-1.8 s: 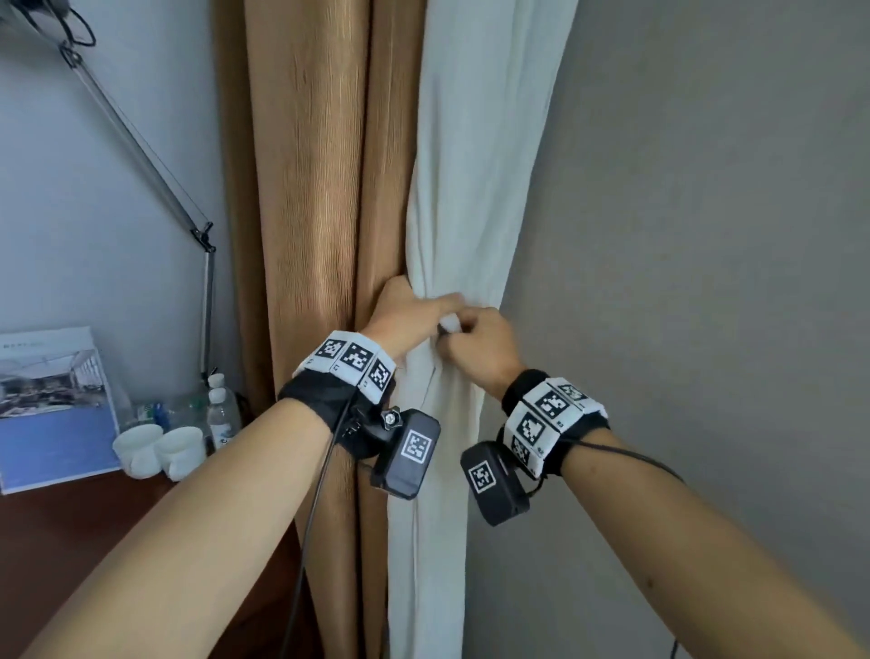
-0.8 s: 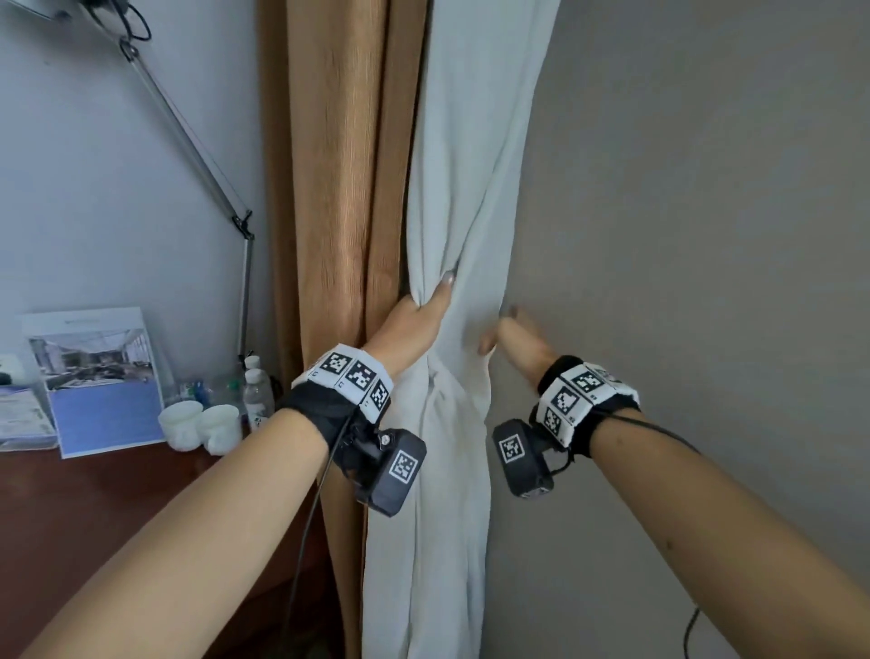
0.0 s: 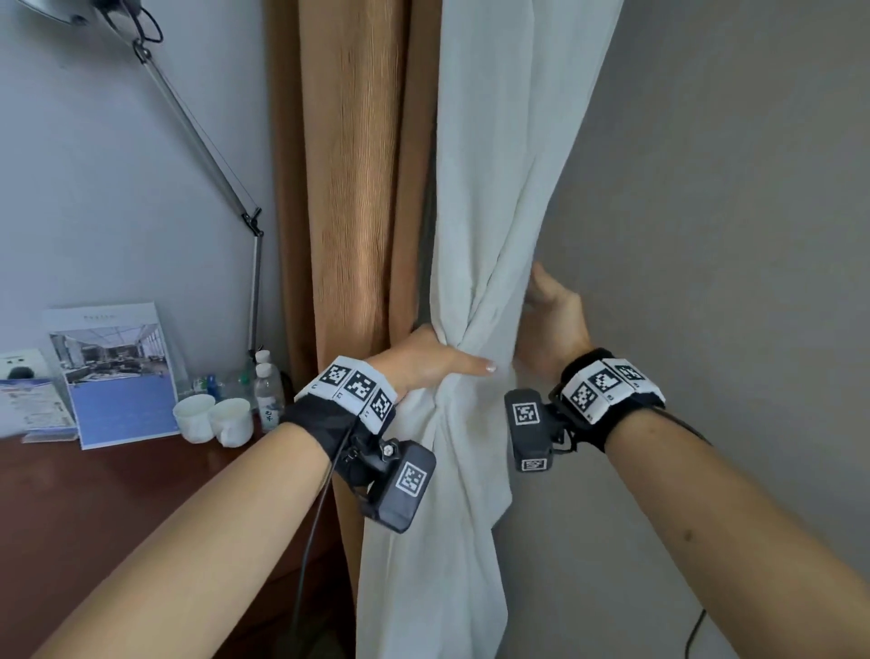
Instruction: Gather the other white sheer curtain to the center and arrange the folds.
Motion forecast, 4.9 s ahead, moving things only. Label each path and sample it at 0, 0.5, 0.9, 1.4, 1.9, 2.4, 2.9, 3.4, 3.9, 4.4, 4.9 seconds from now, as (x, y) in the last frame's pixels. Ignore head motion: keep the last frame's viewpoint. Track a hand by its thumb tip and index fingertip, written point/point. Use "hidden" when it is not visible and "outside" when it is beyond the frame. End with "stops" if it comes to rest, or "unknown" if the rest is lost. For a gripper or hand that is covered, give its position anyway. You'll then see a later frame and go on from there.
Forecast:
white sheer curtain: (476, 306) (534, 294) (568, 284) (569, 295) (566, 302) (558, 303) (570, 299) (542, 283) (501, 280) (555, 289) (514, 290)
thick brown curtain: (353, 272) (353, 272) (353, 272) (353, 272) (353, 272) (353, 272) (353, 272) (353, 272) (353, 272) (353, 272) (339, 259)
left hand: (489, 370)/(484, 341) (528, 353)/(467, 314) (577, 385)/(560, 358) (546, 299)/(483, 280) (557, 309)/(558, 322) (561, 314)/(558, 325) (558, 298)/(486, 294) (574, 301)/(554, 290) (538, 297)/(511, 303) (524, 332)/(505, 310) (396, 268)/(386, 284)
right hand: (521, 254)/(487, 271) (534, 322)/(523, 309) (512, 299)/(567, 295) (554, 334)/(539, 315) (549, 333)/(541, 315) (512, 329)/(555, 311) (545, 353)/(526, 326) (498, 339)/(562, 314) (484, 386)/(487, 318) (514, 295)/(526, 302) (476, 291)/(484, 305)

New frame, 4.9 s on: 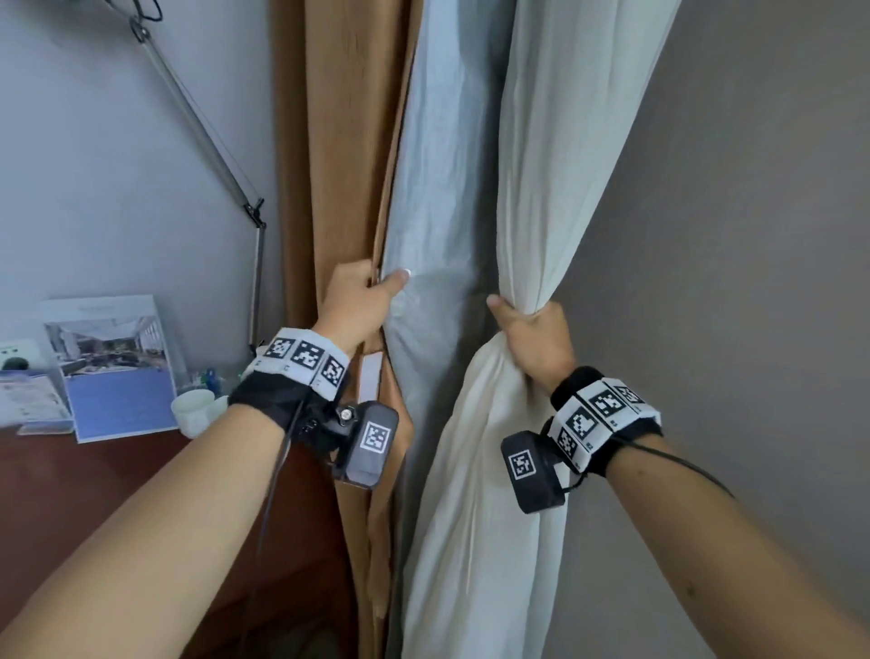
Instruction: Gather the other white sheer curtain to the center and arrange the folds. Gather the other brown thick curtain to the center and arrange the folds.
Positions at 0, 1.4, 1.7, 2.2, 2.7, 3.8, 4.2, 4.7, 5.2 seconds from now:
white sheer curtain: (527, 292) (511, 369) (555, 361) (547, 349) (559, 355) (517, 359) (547, 387) (523, 378) (540, 385)
thick brown curtain: (347, 258) (401, 281) (427, 272) (433, 270) (445, 277) (408, 260) (417, 272) (411, 269) (415, 262)
left hand: (407, 269)/(395, 286) (497, 340)/(496, 340) (462, 277)/(448, 266) (494, 272)/(483, 250) (505, 239)/(491, 249) (507, 348)/(523, 347) (487, 312)/(496, 303) (468, 264)/(484, 249) (488, 299)/(462, 317)
right hand: (491, 295)/(498, 310) (471, 279)/(489, 285) (518, 289)/(525, 293) (489, 313)/(476, 299) (506, 315)/(504, 299) (469, 281)/(527, 278) (529, 293)/(547, 305) (472, 315)/(480, 293) (534, 302)/(547, 291)

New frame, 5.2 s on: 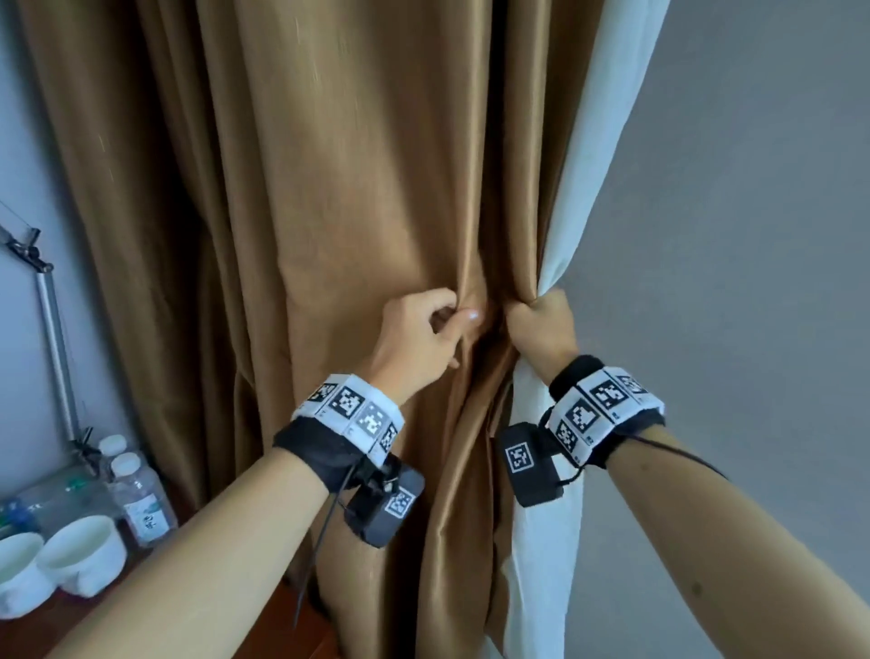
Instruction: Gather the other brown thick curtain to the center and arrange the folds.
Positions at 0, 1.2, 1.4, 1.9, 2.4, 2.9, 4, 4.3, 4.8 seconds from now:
white sheer curtain: (530, 380) (511, 405) (505, 403) (466, 391) (485, 383) (522, 399) (475, 374) (496, 386) (490, 383)
thick brown curtain: (374, 285) (345, 286) (350, 283) (326, 279) (342, 268) (379, 268) (358, 260) (359, 267) (349, 264)
left hand: (469, 310)/(452, 335) (374, 283)/(328, 262) (380, 289)/(373, 293) (438, 318)/(448, 295) (407, 236)/(480, 295) (442, 266)/(414, 242) (461, 310)/(482, 309) (442, 329)/(461, 312) (415, 270)/(333, 218)
right hand: (508, 302)/(505, 288) (471, 305)/(483, 295) (452, 317)/(464, 299) (425, 314)/(434, 291) (431, 320)/(447, 289) (490, 324)/(502, 288) (443, 321)/(430, 310) (475, 275)/(500, 272) (471, 278)/(496, 270)

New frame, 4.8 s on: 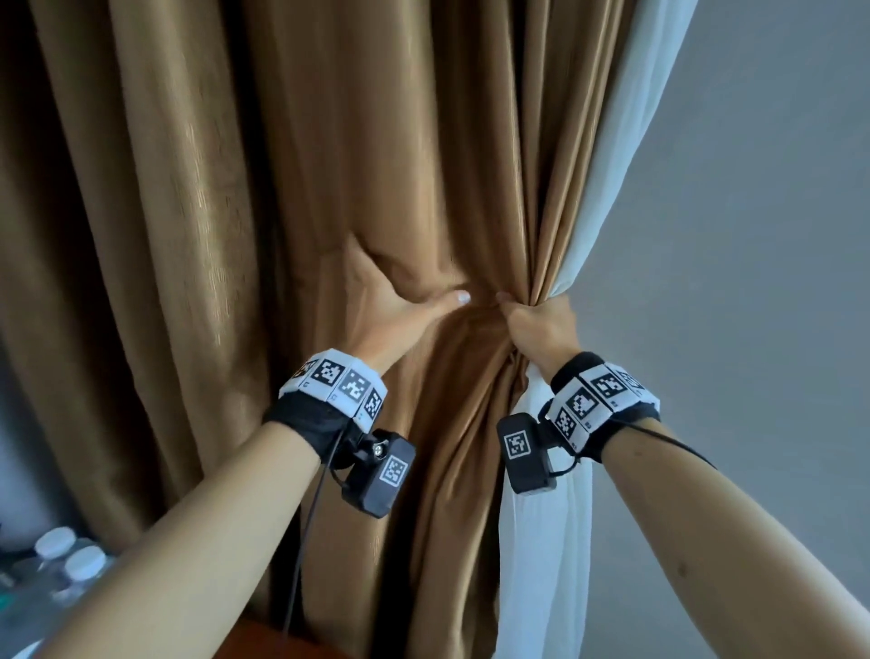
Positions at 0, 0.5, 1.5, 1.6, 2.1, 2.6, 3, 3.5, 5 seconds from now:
thick brown curtain: (374, 285) (387, 283) (388, 280) (395, 279) (391, 292) (394, 286) (398, 285) (375, 291) (383, 285)
left hand: (465, 289)/(350, 236) (442, 297)/(435, 312) (439, 279)/(414, 260) (451, 278)/(429, 264) (489, 350)/(505, 315) (452, 318)/(454, 305) (426, 273)/(395, 253) (475, 316)/(475, 329) (418, 313)/(410, 306)
right hand: (506, 289)/(521, 278) (477, 314)/(488, 293) (495, 310)/(511, 279) (494, 309)/(509, 282) (493, 331)/(487, 305) (506, 287)/(525, 277) (496, 286)/(522, 275) (477, 329)/(475, 305) (482, 314)/(493, 286)

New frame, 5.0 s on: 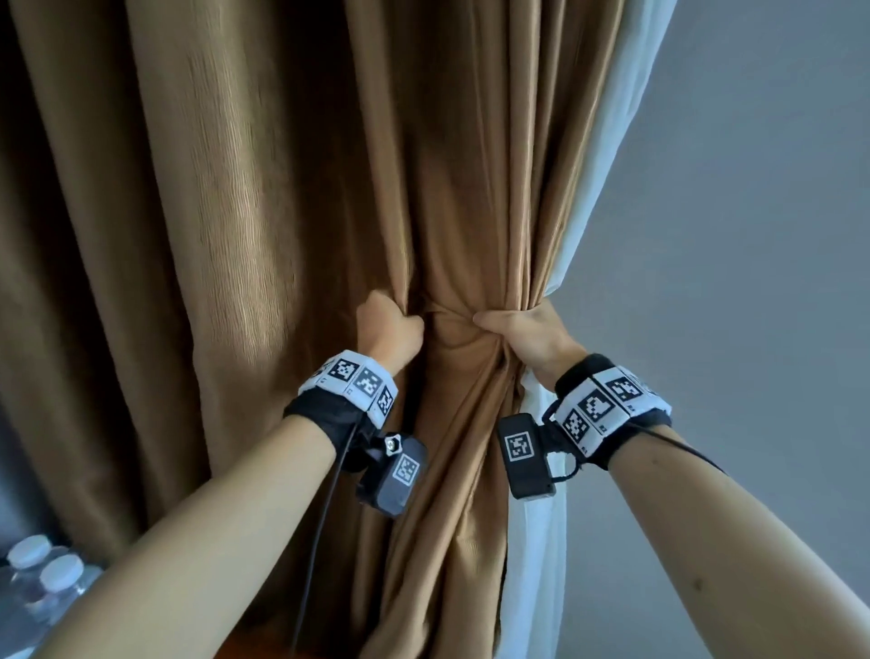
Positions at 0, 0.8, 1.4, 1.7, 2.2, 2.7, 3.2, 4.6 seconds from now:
white sheer curtain: (536, 394) (506, 394) (521, 387) (523, 387) (518, 388) (487, 387) (489, 388) (481, 398)
thick brown curtain: (374, 285) (360, 296) (372, 282) (383, 274) (369, 283) (344, 289) (341, 285) (335, 283)
left hand: (409, 314)/(402, 306) (472, 367)/(468, 301) (395, 286)/(340, 254) (412, 273)/(432, 265) (392, 284)/(377, 285) (447, 299)/(451, 289) (402, 303)/(432, 301) (402, 313)/(411, 301)
right hand: (475, 315)/(486, 287) (470, 291)/(484, 278) (455, 329)/(460, 295) (450, 333)/(455, 295) (482, 302)/(503, 291) (438, 309)/(450, 284) (411, 315)/(445, 286) (429, 324)/(433, 303)

